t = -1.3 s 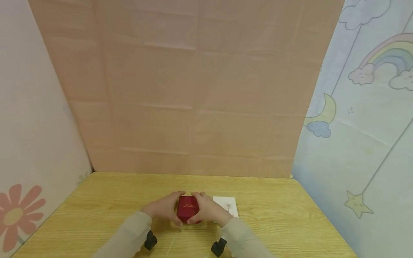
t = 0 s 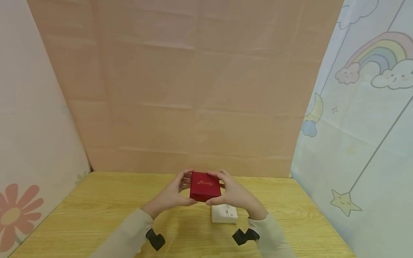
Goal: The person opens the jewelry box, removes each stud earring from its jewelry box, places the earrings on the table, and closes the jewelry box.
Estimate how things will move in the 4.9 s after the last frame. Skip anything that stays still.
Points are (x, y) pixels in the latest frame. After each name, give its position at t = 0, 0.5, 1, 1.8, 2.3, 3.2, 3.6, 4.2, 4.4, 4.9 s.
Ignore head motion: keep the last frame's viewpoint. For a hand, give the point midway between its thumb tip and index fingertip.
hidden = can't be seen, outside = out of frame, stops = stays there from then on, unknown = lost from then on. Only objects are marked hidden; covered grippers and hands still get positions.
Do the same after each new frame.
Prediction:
red jewelry box base with black insert: (205, 193) (208, 209) (207, 212) (203, 208) (203, 208) (203, 208) (202, 210) (200, 206) stops
red box lid with gold lettering: (205, 185) (208, 201) (206, 203) (203, 201) (203, 200) (203, 200) (203, 198) (209, 189) (219, 183) (238, 184)
left hand: (198, 187) (203, 207) (201, 210) (198, 207) (198, 206) (199, 206) (198, 207) (196, 207) stops
right hand: (209, 189) (212, 205) (210, 208) (207, 206) (207, 206) (208, 204) (207, 202) (215, 193) (224, 188) (244, 189)

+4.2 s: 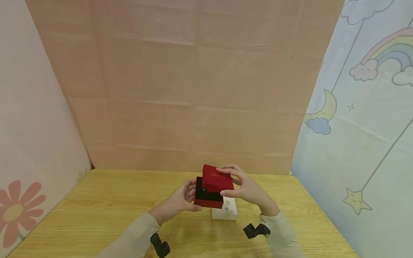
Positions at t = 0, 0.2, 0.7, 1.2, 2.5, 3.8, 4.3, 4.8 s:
red jewelry box base with black insert: (208, 195) (207, 192) (206, 192) (206, 193) (205, 192) (196, 213) (197, 229) (196, 232)
red box lid with gold lettering: (217, 178) (226, 173) (244, 177) (251, 190) (251, 198) (259, 206) stops
silver stud earring: hidden (211, 190) (210, 190) (210, 191) (208, 191) (199, 212) (202, 229) (200, 230)
silver stud earring: (204, 189) (203, 189) (201, 189) (202, 191) (200, 190) (192, 209) (193, 226) (191, 229)
left hand: (204, 195) (203, 196) (202, 196) (202, 197) (200, 196) (191, 215) (192, 235) (190, 241)
right hand: (223, 183) (232, 179) (250, 181) (255, 193) (251, 190) (235, 185) (238, 188) (239, 189)

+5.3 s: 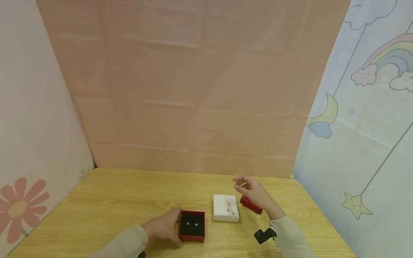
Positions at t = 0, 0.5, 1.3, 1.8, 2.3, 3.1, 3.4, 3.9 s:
right hand: (237, 187) (237, 187) (226, 192) (196, 220) (195, 229) (198, 230) stops

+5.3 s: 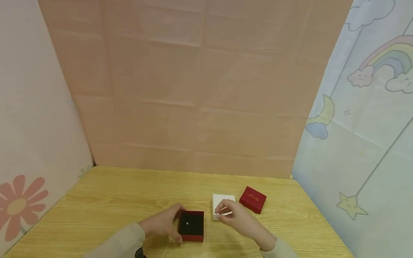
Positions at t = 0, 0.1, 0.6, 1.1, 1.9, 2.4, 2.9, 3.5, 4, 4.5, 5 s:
silver stud earring: (217, 214) (217, 218) (212, 232) (210, 238) (211, 239) stops
right hand: (219, 219) (220, 222) (216, 237) (213, 245) (213, 245) (213, 246) (213, 246) (216, 225) (199, 209) (188, 223) (189, 229)

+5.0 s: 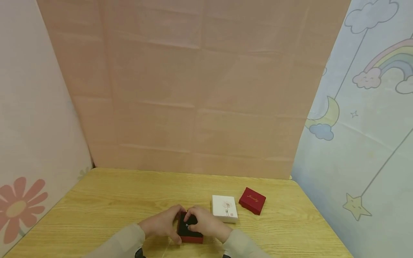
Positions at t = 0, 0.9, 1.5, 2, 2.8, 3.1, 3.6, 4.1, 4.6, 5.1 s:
silver stud earring: (187, 225) (187, 225) (187, 223) (188, 220) (211, 207) (218, 207) (220, 222) (216, 233) (214, 240) (214, 240)
right hand: (188, 230) (189, 231) (189, 229) (190, 226) (213, 212) (221, 211) (223, 227) (219, 239) (217, 245) (217, 246)

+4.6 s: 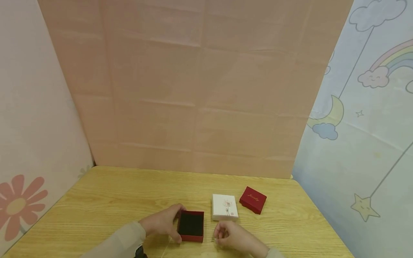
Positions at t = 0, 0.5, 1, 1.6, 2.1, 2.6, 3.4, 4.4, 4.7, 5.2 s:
red jewelry box base with black insert: (191, 226) (191, 226) (191, 226) (191, 226) (191, 226) (191, 226) (192, 225) (210, 204) (209, 204) (207, 207)
silver stud earring: (215, 239) (215, 240) (215, 240) (215, 240) (215, 240) (215, 241) (221, 247) stops
left hand: (186, 230) (186, 230) (187, 231) (186, 231) (186, 230) (186, 231) (187, 229) (204, 205) (203, 207) (202, 209)
right hand: (218, 244) (218, 246) (218, 247) (217, 247) (217, 246) (217, 245) (225, 223) (237, 232) stops

